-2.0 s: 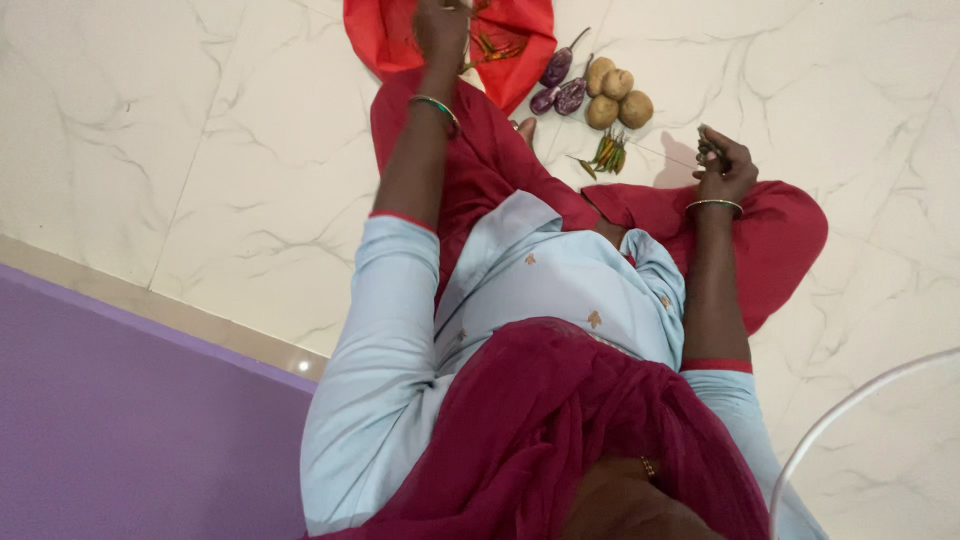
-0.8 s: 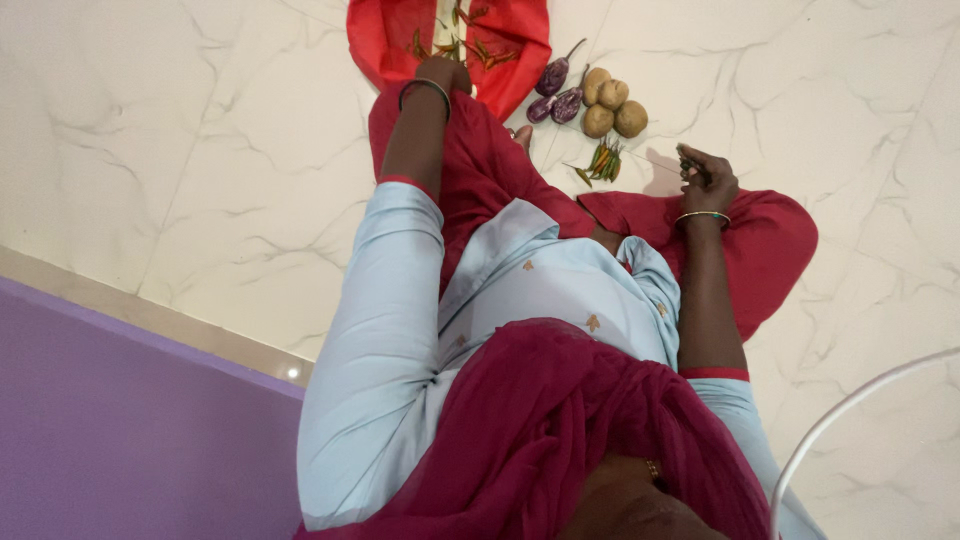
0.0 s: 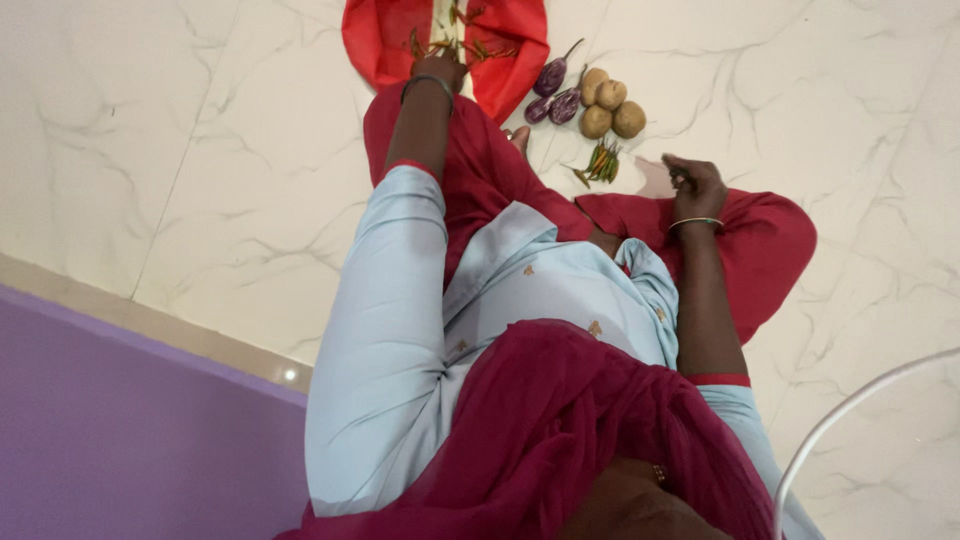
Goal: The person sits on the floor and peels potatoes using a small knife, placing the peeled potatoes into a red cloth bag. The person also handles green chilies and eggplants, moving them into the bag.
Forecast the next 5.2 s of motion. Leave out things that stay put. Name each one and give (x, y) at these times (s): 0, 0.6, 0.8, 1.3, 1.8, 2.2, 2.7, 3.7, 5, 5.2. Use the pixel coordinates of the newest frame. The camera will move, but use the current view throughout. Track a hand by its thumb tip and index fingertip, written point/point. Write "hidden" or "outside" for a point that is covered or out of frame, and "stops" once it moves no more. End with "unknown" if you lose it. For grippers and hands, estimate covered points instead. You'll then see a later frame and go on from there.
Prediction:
small handful of green chilies: (447, 48) (462, 33) (462, 31) (457, 30) (463, 28) (444, 29) (578, 146) (597, 183) (593, 177) (589, 180)
bunch of green chili stems: (678, 175) (673, 180) (672, 179) (668, 181) (665, 174) (663, 177) (657, 182) hidden hidden hidden
left hand: (450, 92)/(446, 83) (465, 33)/(465, 21) (465, 35)/(464, 24) (464, 35)/outside (470, 33)/(466, 14) (449, 18)/(452, 11) (582, 140)/(583, 138) (597, 190)/(602, 177) (591, 192)/(594, 175) (588, 192)/(593, 176)
right hand: (688, 182)/(671, 157) (684, 185)/(667, 159) (682, 183)/(665, 158) (677, 186)/(660, 160) (672, 182)/(661, 160) (667, 183)/(661, 162) (656, 184)/(656, 165) (619, 197)/(607, 178) (618, 189)/(605, 178) (612, 198)/(598, 185)

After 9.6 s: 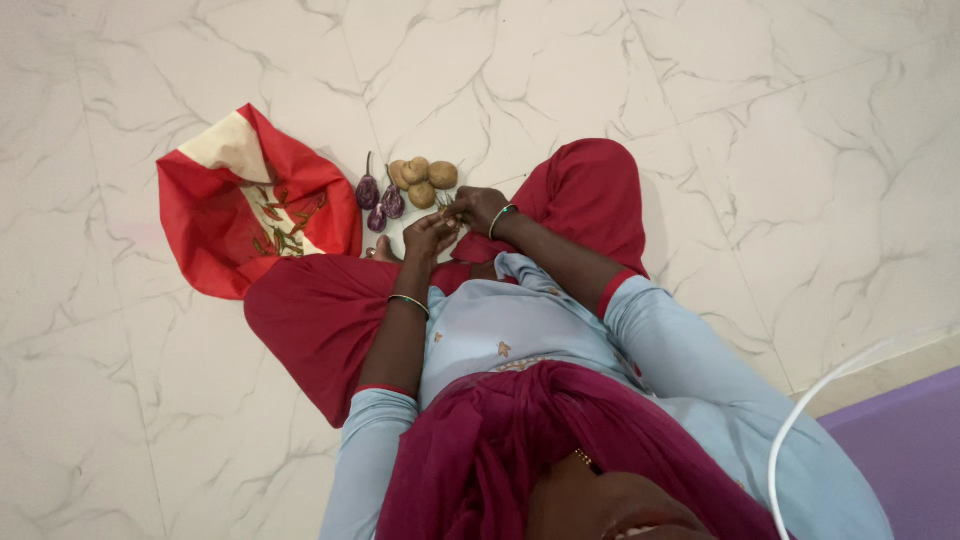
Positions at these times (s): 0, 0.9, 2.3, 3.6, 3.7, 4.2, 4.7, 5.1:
bunch of green chili stems: hidden hidden (491, 174) (523, 135) (517, 134) (510, 143) (507, 142) (501, 141)
left hand: (450, 220)/(447, 212) (454, 227)/(447, 212) (439, 213)/(435, 206) (225, 215)/(227, 211) (218, 220)/(221, 220) (288, 224)/(280, 229) (304, 226)/(293, 218) (304, 200)/(292, 183)
right hand: (459, 214)/(448, 213) (465, 215)/(449, 216) (499, 178)/(481, 175) (528, 136)/(515, 126) (523, 136)/(511, 126) (515, 143)/(504, 134) (512, 143)/(502, 133) (509, 143)/(496, 133)

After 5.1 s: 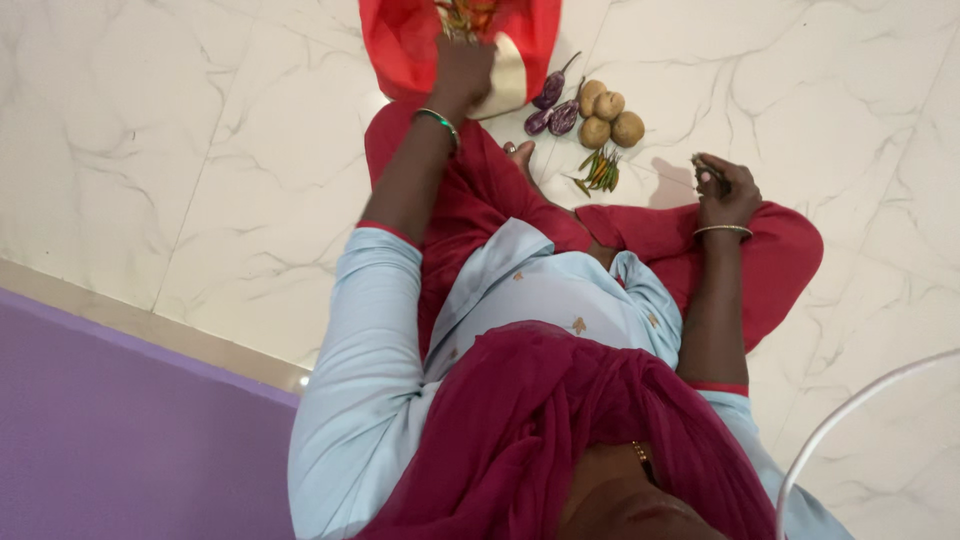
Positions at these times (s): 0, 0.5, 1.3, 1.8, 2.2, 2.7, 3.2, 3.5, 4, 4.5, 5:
handful of red and green chilies: hidden hidden (450, 48) (446, 37) (452, 40) (453, 51) (462, 51) (452, 54) (568, 131) (582, 176) (585, 175)
bunch of green chili stems: (703, 168) (697, 174) (692, 170) (680, 177) (678, 178) (678, 178) (670, 187) stops
left hand: (483, 74)/(487, 50) (448, 64)/(447, 65) (474, 64)/(470, 56) (463, 70)/(469, 47) (469, 81)/(476, 52) (470, 76)/(470, 63) (463, 51)/(468, 37) (458, 47)/(461, 34) (568, 142)/(573, 115) (584, 179)/(585, 165) (588, 182)/(592, 174)
right hand: (708, 175)/(707, 158) (701, 178)/(699, 161) (694, 174)/(693, 159) (687, 183)/(681, 165) (686, 183)/(679, 164) (682, 183)/(676, 166) (674, 191)/(669, 174) (672, 193)/(668, 178) stops

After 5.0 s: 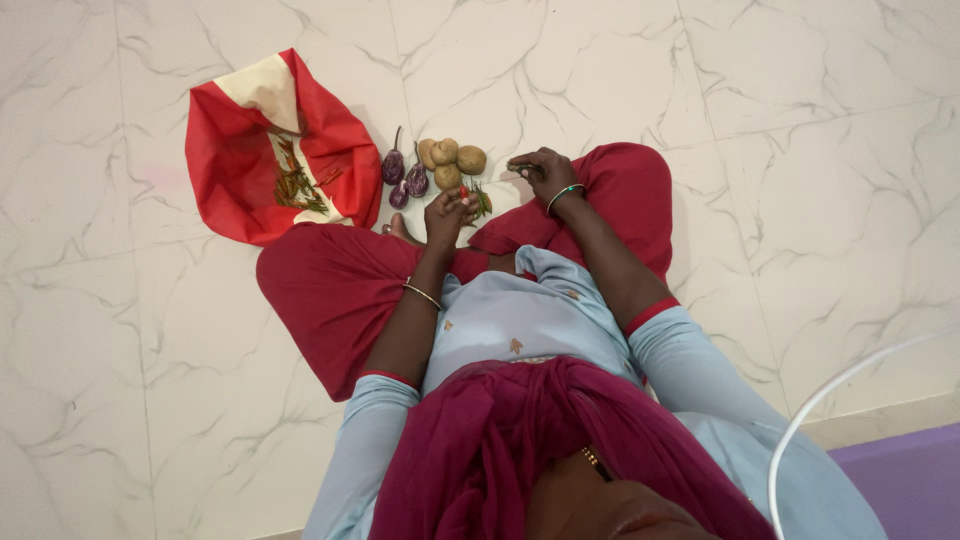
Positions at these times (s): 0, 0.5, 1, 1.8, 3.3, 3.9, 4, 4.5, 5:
left hand: (466, 199)/(466, 191) (464, 198)/(460, 188) (468, 204)/(462, 184) (483, 209)/(479, 189) (480, 203)/(477, 184) (478, 203)/(478, 186) (479, 204)/(477, 187) (478, 210)/(474, 192) (477, 212)/(474, 194)
right hand: (524, 172)/(513, 161) (523, 172)/(512, 162) (479, 202)/(463, 193) (491, 193)/(479, 188) (492, 191)/(474, 186) (496, 192)/(478, 188) (495, 193)/(479, 188) (492, 193)/(475, 191) (489, 195)/(473, 194)

